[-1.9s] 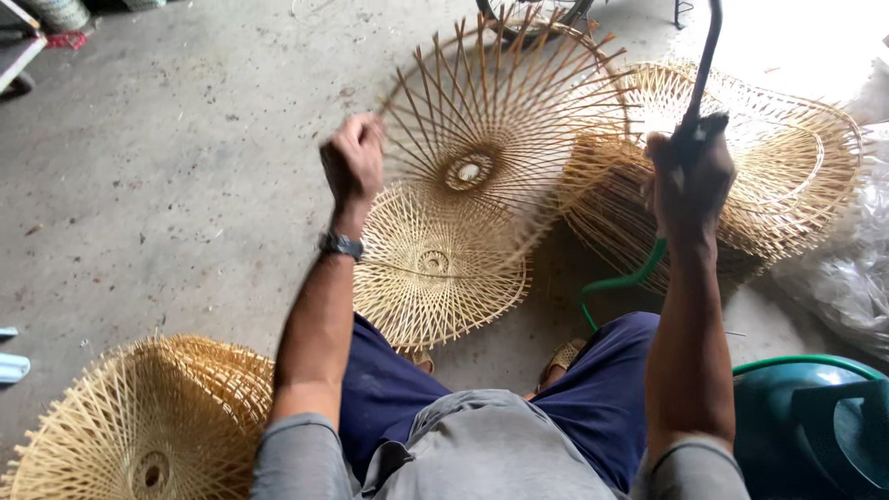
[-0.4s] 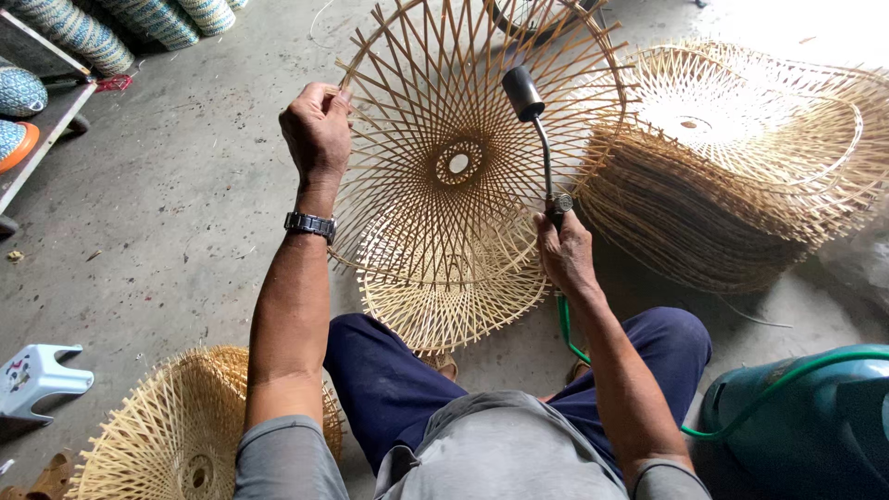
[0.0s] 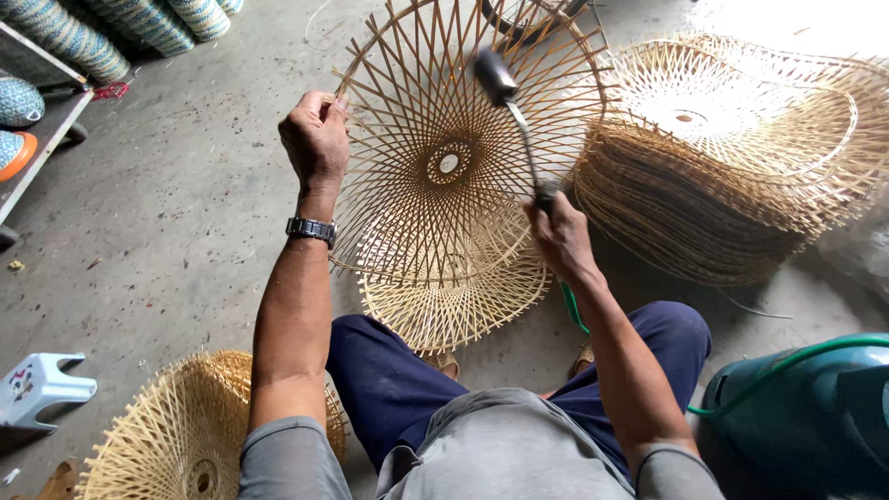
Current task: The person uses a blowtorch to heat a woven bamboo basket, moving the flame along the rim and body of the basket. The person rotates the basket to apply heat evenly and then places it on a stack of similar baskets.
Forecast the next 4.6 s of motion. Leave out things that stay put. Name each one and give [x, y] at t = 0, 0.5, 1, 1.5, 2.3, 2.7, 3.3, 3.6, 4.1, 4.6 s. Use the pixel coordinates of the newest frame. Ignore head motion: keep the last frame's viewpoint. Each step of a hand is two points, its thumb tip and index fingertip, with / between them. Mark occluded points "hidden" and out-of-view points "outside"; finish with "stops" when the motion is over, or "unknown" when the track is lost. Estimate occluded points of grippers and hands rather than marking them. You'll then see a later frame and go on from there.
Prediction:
gas blowtorch with green hose: [526, 146] [480, 177] [465, 181] [475, 197] [473, 184] [486, 181] [512, 134] [491, 143] [481, 178] [494, 152]
round woven bamboo basket: [461, 147] [460, 143] [462, 132] [469, 124] [459, 111] [451, 103] [449, 114] [455, 118] [453, 122] [447, 120]
left hand: [341, 96]/[338, 103] [341, 93]/[337, 99] [330, 72]/[330, 83] [312, 76]/[315, 87] [296, 108]/[302, 115] [285, 113]/[292, 120] [281, 133]/[288, 138] [291, 135]/[298, 140] [295, 134]/[300, 140] [287, 143]/[293, 148]
right hand: [533, 207]/[528, 205] [496, 228]/[506, 230] [487, 243]/[491, 243] [495, 255]/[494, 257] [484, 233]/[488, 248] [490, 237]/[492, 252] [503, 178]/[502, 194] [488, 190]/[491, 207] [485, 219]/[494, 238] [502, 197]/[508, 214]

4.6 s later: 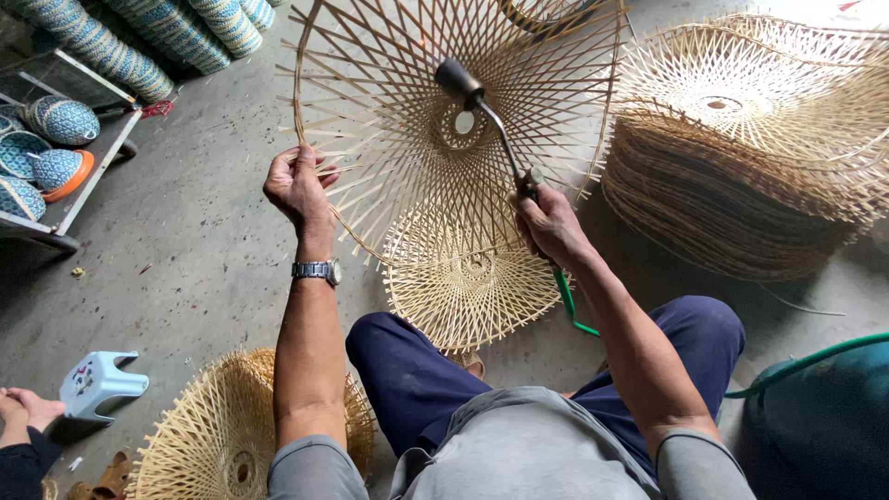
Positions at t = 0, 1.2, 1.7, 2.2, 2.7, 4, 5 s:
gas blowtorch with green hose: [507, 146] [577, 190] [544, 242] [591, 129] [567, 97] [562, 229] [584, 232]
round woven bamboo basket: [460, 115] [441, 119] [415, 115] [424, 127] [449, 129] hidden [197, 273]
left hand: [304, 146]/[310, 150] [272, 156]/[279, 161] [246, 152]/[256, 157] [263, 163]/[269, 170] [291, 165]/[297, 170] unknown
right hand: [516, 192]/[523, 209] [570, 225]/[572, 240] [549, 281]/[555, 294] [583, 171]/[587, 185] [551, 152]/[554, 170] [566, 275]/[570, 287] [585, 271]/[587, 279]

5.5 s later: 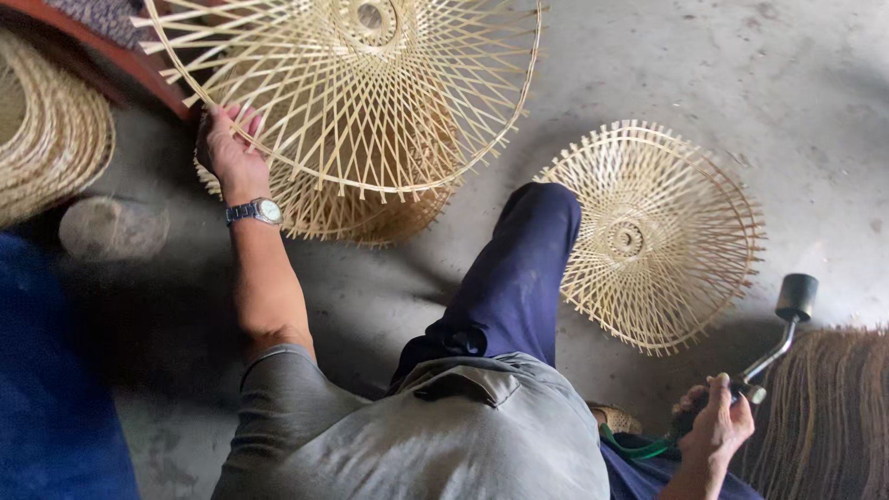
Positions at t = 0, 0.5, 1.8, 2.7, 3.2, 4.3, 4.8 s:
gas blowtorch with green hose: [768, 358] [777, 353] [772, 338] [755, 331] [751, 336] [747, 325] [752, 331]
round woven bamboo basket: [361, 42] [320, 113] [322, 134] [321, 127] [325, 120] [329, 122] [334, 129]
left hand: [211, 107]/[227, 105] [186, 175]/[204, 176] [353, 202]/[308, 200] [299, 218]/[290, 217] [311, 198]/[297, 197] [346, 213]/[351, 220] [450, 172]/[433, 162]
right hand: [722, 377]/[712, 385] [728, 377]/[721, 384] [726, 363]/[722, 369] [715, 355]/[710, 365] [712, 361]/[706, 371] stops

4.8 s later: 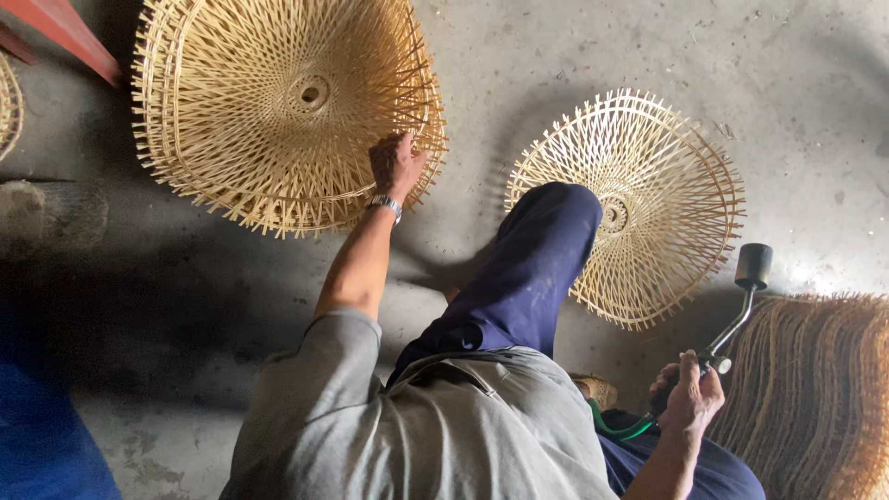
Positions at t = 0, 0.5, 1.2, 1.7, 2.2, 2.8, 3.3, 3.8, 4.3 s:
round woven bamboo basket: [294, 97] [284, 98] [271, 99] [273, 88] [275, 78] [286, 71] [292, 81] [299, 83] [301, 83]
left hand: [429, 150]/[410, 138] [398, 130]/[395, 111] [378, 143]/[370, 122] [342, 100]/[344, 93] [322, 82]/[327, 82] [329, 69]/[327, 64] [308, 70]/[308, 71] [289, 81]/[299, 45] [295, 86]/[293, 50]

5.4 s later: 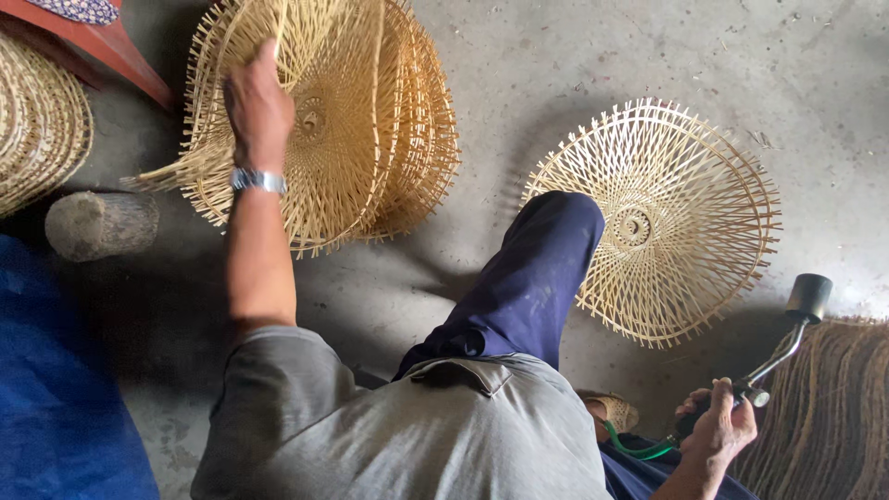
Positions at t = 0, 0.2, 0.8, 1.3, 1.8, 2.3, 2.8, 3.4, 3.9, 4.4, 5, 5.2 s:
gas blowtorch with green hose: [778, 358] [771, 350] [775, 364] [791, 378] [862, 424] [861, 408] [874, 397] [855, 387] [878, 406] [888, 418] [879, 420] [876, 424]
round woven bamboo basket: [257, 97] [322, 100] [308, 97] [352, 97] stops
round woven bamboo basket: [645, 225] [645, 225] [645, 225] [645, 225] [645, 225] [645, 225] [645, 225] [656, 219] [678, 217] [707, 209] [732, 222] [728, 217]
left hand: [277, 71]/[282, 50] [315, 120]/[314, 89] [353, 141]/[351, 135] [495, 223]/[491, 186] [601, 241]/[620, 213] [558, 302]/[562, 288] [583, 263]/[570, 272] [598, 243]/[597, 249] [611, 208]/[612, 209] [673, 171]/[644, 138] [724, 202]/[762, 169] [751, 193]/[760, 178]
right hand: [722, 381]/[717, 386] [718, 375]/[712, 382] [719, 381]/[714, 385] [735, 391]/[728, 394] [797, 422]/[789, 429] [818, 403]/[820, 408] [829, 392]/[832, 396] [803, 392]/[801, 397] [821, 405]/[819, 418] [829, 416]/[824, 428] [814, 419]/[810, 423] [806, 429]/[804, 433]

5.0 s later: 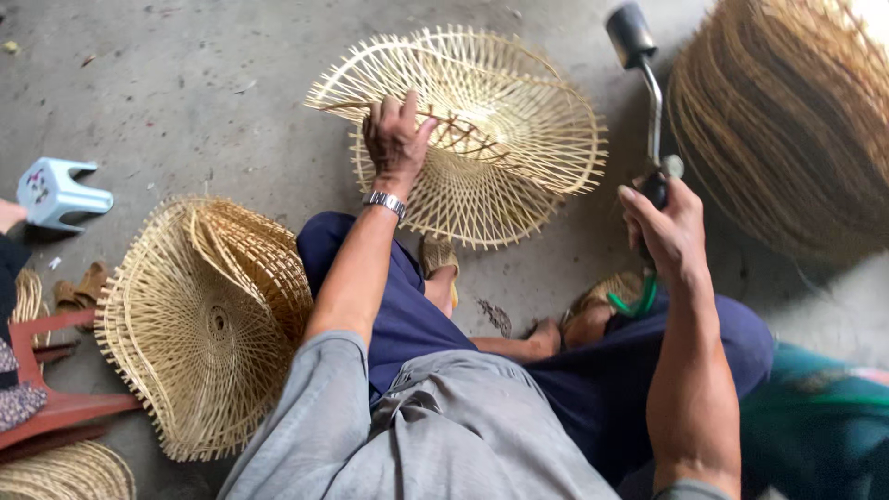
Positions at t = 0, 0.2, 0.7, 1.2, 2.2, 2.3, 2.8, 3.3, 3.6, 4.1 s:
gas blowtorch with green hose: [656, 139] [663, 140] [721, 148] [604, 127] [592, 80] [578, 93] [629, 106] [648, 104] [657, 112] [646, 107]
round woven bamboo basket: [465, 118] [460, 119] [347, 40] [373, 64] [372, 61] [360, 63] [382, 74] [376, 58] [372, 52] [365, 38]
left hand: [433, 124]/[411, 89] [434, 102]/[421, 91] [343, 3]/[324, 26] outside outside outside outside outside outside outside
right hand: [622, 190]/[632, 191] [633, 199]/[643, 199] [674, 198]/[676, 204] [608, 189]/[596, 195] [583, 155]/[594, 175] [586, 163]/[593, 180] [614, 175]/[610, 192] [635, 173]/[629, 194] [639, 176]/[631, 199] [632, 171]/[627, 194]

